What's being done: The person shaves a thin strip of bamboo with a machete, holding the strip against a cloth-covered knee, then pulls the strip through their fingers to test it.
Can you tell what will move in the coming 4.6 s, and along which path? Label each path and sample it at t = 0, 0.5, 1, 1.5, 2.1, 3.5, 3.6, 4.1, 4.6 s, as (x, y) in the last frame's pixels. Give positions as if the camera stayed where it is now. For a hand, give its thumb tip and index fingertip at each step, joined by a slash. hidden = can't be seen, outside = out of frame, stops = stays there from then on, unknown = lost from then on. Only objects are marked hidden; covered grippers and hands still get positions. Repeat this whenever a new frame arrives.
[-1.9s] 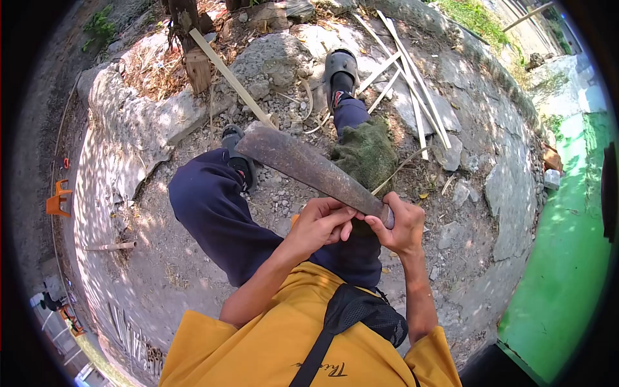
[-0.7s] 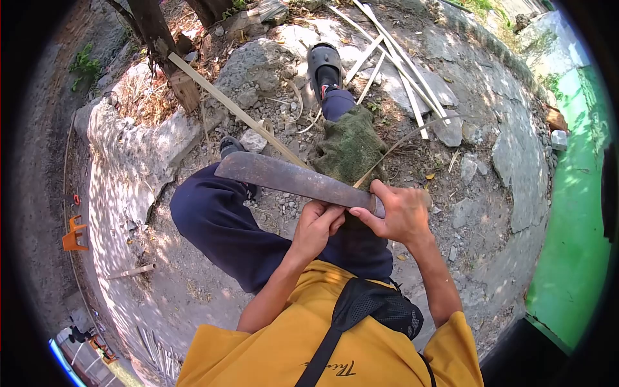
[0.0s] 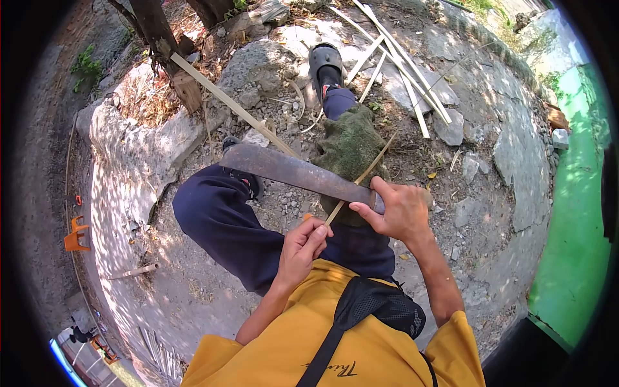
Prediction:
thin bamboo strip: (364, 176) (388, 141) (379, 158) (380, 157) (371, 148) (371, 150) (370, 150) (373, 143) (370, 140)
left hand: (323, 224)/(329, 234) (311, 244)/(317, 253) (284, 278)/(289, 285) (295, 241)/(278, 216) (347, 194)/(354, 208) (349, 190)/(351, 204) (348, 192)/(355, 207) (340, 202)/(347, 220) (332, 215)/(338, 233)

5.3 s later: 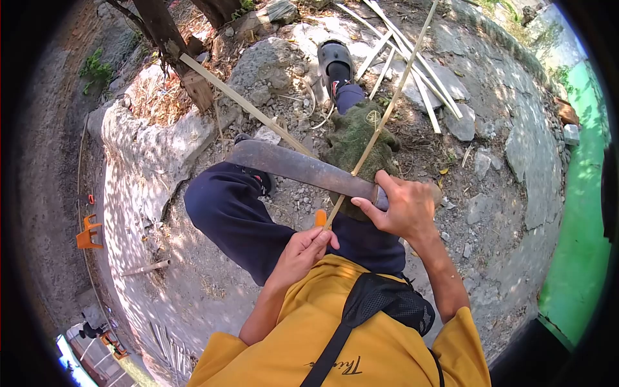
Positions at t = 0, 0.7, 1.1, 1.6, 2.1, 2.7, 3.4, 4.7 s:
machete: (313, 172) (319, 157) (316, 160) (317, 164) (316, 158) (321, 157) (319, 164) (321, 155)
thin bamboo strip: (373, 140) (378, 135) (377, 138) (382, 138) (380, 133) (386, 138) stops
left hand: (328, 229)/(335, 245) (353, 180)/(358, 196) (351, 178)/(354, 194) (341, 204)/(344, 219) (331, 214)/(335, 229) (353, 194)/(353, 207) (356, 189)/(357, 201) (326, 237)/(324, 251)
right hand: (355, 196)/(385, 187) (367, 189)/(395, 179) (362, 191)/(390, 181) (361, 192)/(388, 183) (359, 190)/(387, 181) (366, 190)/(394, 181) (364, 195)/(391, 186) (364, 188)/(392, 180)

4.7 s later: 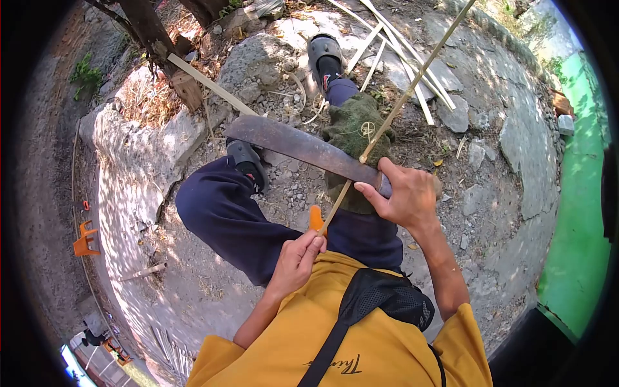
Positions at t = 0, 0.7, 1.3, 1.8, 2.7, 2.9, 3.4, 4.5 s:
thin bamboo strip: (379, 134) (369, 138) (375, 129) (370, 128) (376, 135) (379, 131) (373, 135) (366, 146)
left hand: (320, 234)/(319, 249) (303, 251)/(301, 260) (342, 194)/(345, 209) (346, 178)/(357, 201) (338, 205)/(332, 224) (348, 191)/(343, 213) (346, 191)/(339, 213) (344, 187)/(336, 209)

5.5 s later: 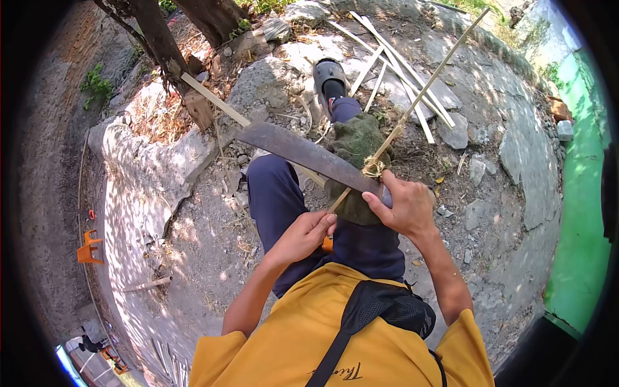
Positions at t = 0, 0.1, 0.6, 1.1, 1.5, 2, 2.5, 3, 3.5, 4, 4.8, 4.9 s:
machete: (315, 159) (314, 161) (312, 143) (319, 150) (318, 159) (317, 160) (314, 170) (317, 162) (319, 155) (322, 140) (323, 143) (318, 150)
thin bamboo strip: (380, 153) (377, 153) (365, 171) (375, 158) (379, 148) (379, 150) (376, 153) (376, 154) (374, 157) (374, 153) (371, 166) (370, 165)
left hand: (333, 213)/(327, 233) (345, 200)/(337, 221) (300, 258)/(295, 276) (337, 216)/(338, 226) (350, 195)/(345, 217) (346, 205)/(340, 228) (346, 203)/(339, 224) (346, 205)/(337, 227) (341, 210)/(332, 230) (336, 223)/(328, 243) (326, 239)/(316, 257) (320, 244)/(311, 262)

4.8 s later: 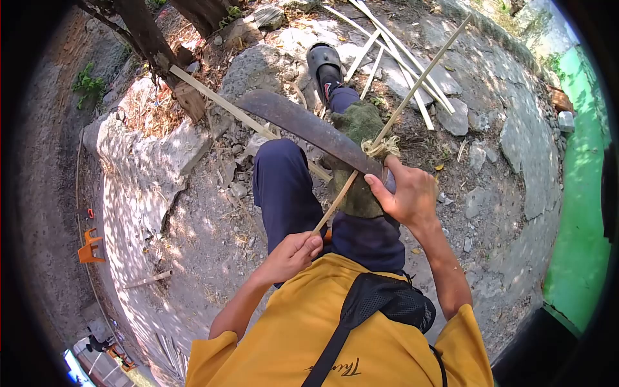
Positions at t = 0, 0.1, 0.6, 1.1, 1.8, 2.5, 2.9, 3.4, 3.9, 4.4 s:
machete: (315, 133) (310, 141) (311, 132) (314, 129) (306, 156) (306, 145) (315, 127) (335, 110) (312, 145) (310, 144)
thin bamboo strip: (368, 157) (366, 155) (353, 171) (356, 175) (365, 161) (361, 161) (348, 185) (339, 190) (373, 152) (371, 152)
left hand: (321, 234)/(312, 253) (315, 240)/(306, 257) (305, 249)/(305, 258) (335, 207)/(335, 224) (349, 183)/(351, 198) (325, 223)/(324, 237) (295, 270)/(294, 283) (270, 270)/(270, 280) (354, 176)/(356, 193) (333, 202)/(336, 215)
right hand: (366, 177)/(389, 171) (360, 182)/(387, 176) (360, 179)/(388, 176) (366, 179)/(391, 174) (357, 189)/(386, 180) (354, 184)/(383, 178) (360, 173)/(387, 170) (375, 168)/(393, 167) (362, 184)/(390, 178) (360, 185)/(388, 179)

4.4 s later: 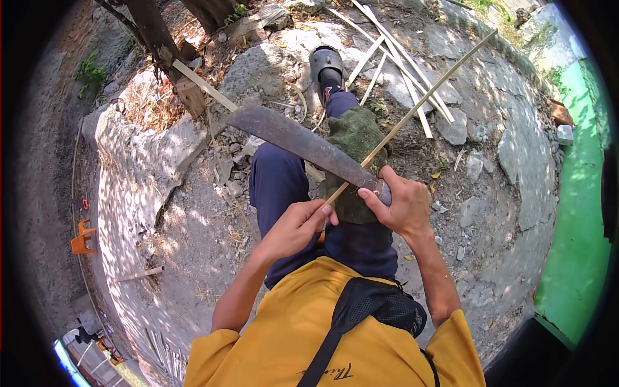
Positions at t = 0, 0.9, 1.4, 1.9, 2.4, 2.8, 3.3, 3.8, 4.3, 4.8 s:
machete: (309, 147) (308, 153) (309, 150) (305, 150) (298, 155) (303, 149) (301, 164) (311, 153) (328, 153) (314, 158)
thin bamboo strip: (369, 158) (377, 155) (375, 149) (371, 149) (366, 148) (371, 152) (373, 153) (376, 141) (388, 152) (379, 145)
left hand: (329, 206)/(332, 218) (350, 190)/(350, 205) (352, 191)/(352, 199) (343, 197)/(340, 210) (327, 219)/(325, 233) (340, 201)/(337, 215) (341, 197)/(338, 208) (339, 197)/(335, 210) (343, 214)/(339, 228) (344, 197)/(342, 209)
right hand: (357, 190)/(386, 185) (359, 193)/(386, 185) (357, 189)/(385, 182) (352, 190)/(381, 184) (345, 193)/(374, 187) (351, 192)/(379, 187) (350, 194)/(379, 189) (356, 191)/(385, 184) (373, 197)/(400, 194) (363, 199)/(390, 193)

